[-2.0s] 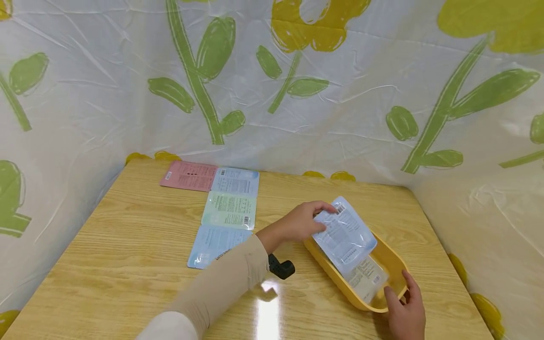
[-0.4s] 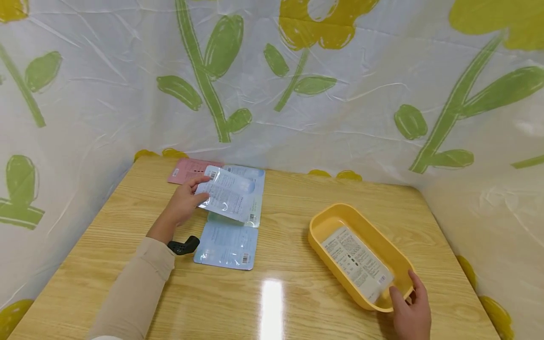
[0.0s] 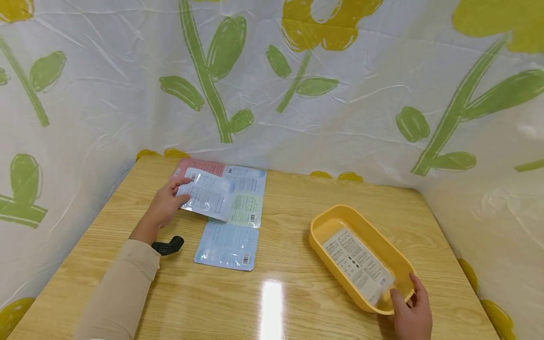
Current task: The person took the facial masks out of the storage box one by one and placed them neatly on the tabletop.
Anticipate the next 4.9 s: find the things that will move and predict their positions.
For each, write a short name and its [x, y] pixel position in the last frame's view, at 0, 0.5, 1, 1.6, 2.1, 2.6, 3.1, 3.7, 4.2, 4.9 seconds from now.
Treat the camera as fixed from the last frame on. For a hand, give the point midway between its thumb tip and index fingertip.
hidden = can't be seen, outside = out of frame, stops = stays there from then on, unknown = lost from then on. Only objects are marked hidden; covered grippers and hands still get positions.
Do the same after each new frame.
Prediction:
light blue facial mask packet: [205, 194] [190, 193] [182, 192] [186, 197] [187, 199] stops
left hand: [198, 188] [182, 188] [175, 187] [179, 192] [181, 194] [179, 196] [176, 196] [181, 187] [204, 182] [249, 196]

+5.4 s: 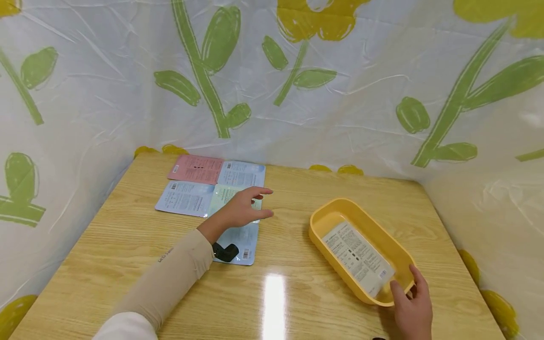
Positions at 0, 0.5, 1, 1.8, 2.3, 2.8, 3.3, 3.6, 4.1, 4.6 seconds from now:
left hand: [282, 203] [314, 216] [351, 233] [362, 241] [356, 242] [350, 248] [351, 249] [359, 246] stops

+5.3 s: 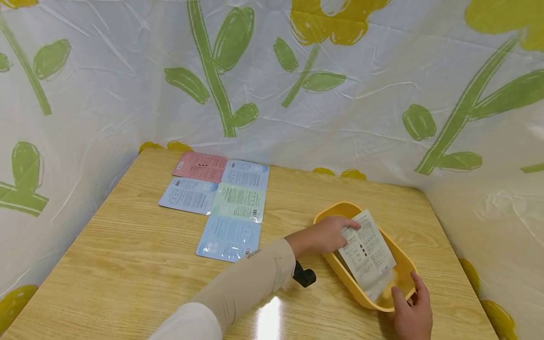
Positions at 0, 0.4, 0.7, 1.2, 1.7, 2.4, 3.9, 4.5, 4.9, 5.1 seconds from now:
cream facial mask packet: [365, 250] [350, 230] [343, 219] [332, 206] [325, 197] [282, 184] [173, 202] [161, 218] [163, 227] [166, 227]
left hand: [362, 235] [355, 222] [347, 209] [337, 201] [328, 193] [284, 182] [169, 199] [152, 213] [153, 223] [157, 224]

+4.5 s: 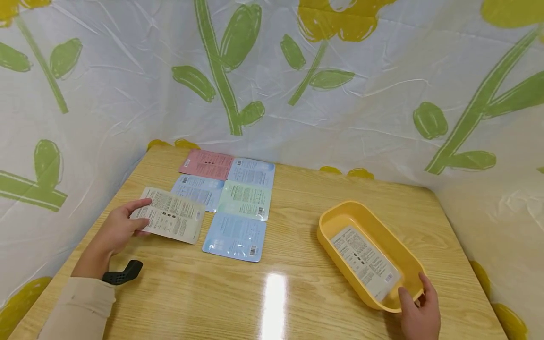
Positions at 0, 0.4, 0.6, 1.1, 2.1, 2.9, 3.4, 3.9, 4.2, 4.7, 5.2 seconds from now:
cream facial mask packet: [168, 215] [170, 223] [173, 225] [177, 226] [180, 227] [179, 232] stops
left hand: [160, 210] [161, 220] [164, 221] [169, 224] [173, 225] [171, 207] [180, 201] [198, 199] [211, 199] [244, 203] [268, 200]

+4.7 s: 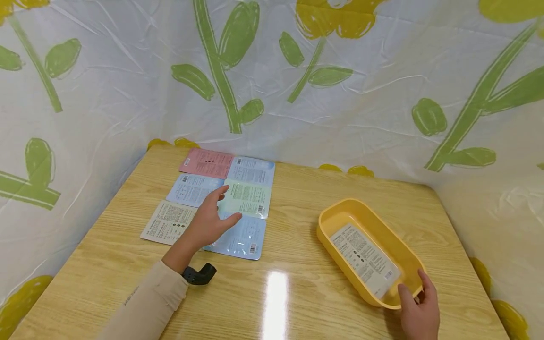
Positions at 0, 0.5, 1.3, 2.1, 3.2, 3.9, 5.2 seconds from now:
left hand: [243, 200] [268, 197] [301, 199] [322, 212] [369, 231] [368, 238] [355, 259]

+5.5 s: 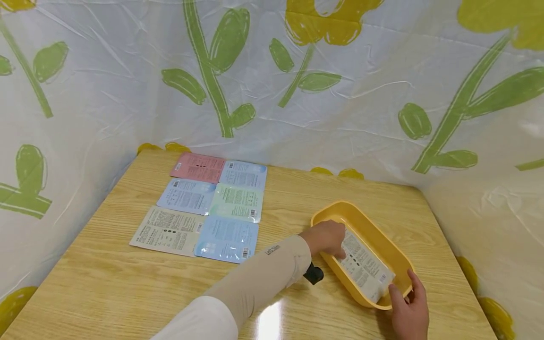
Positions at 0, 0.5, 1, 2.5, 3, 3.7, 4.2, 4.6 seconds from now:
cream facial mask packet: [360, 263] [361, 263] [368, 264] [366, 242] [340, 232] [304, 233] [280, 243] [263, 245]
left hand: [350, 252] [357, 243] [372, 251] [361, 230] [333, 221] [297, 224] [273, 234] [256, 237]

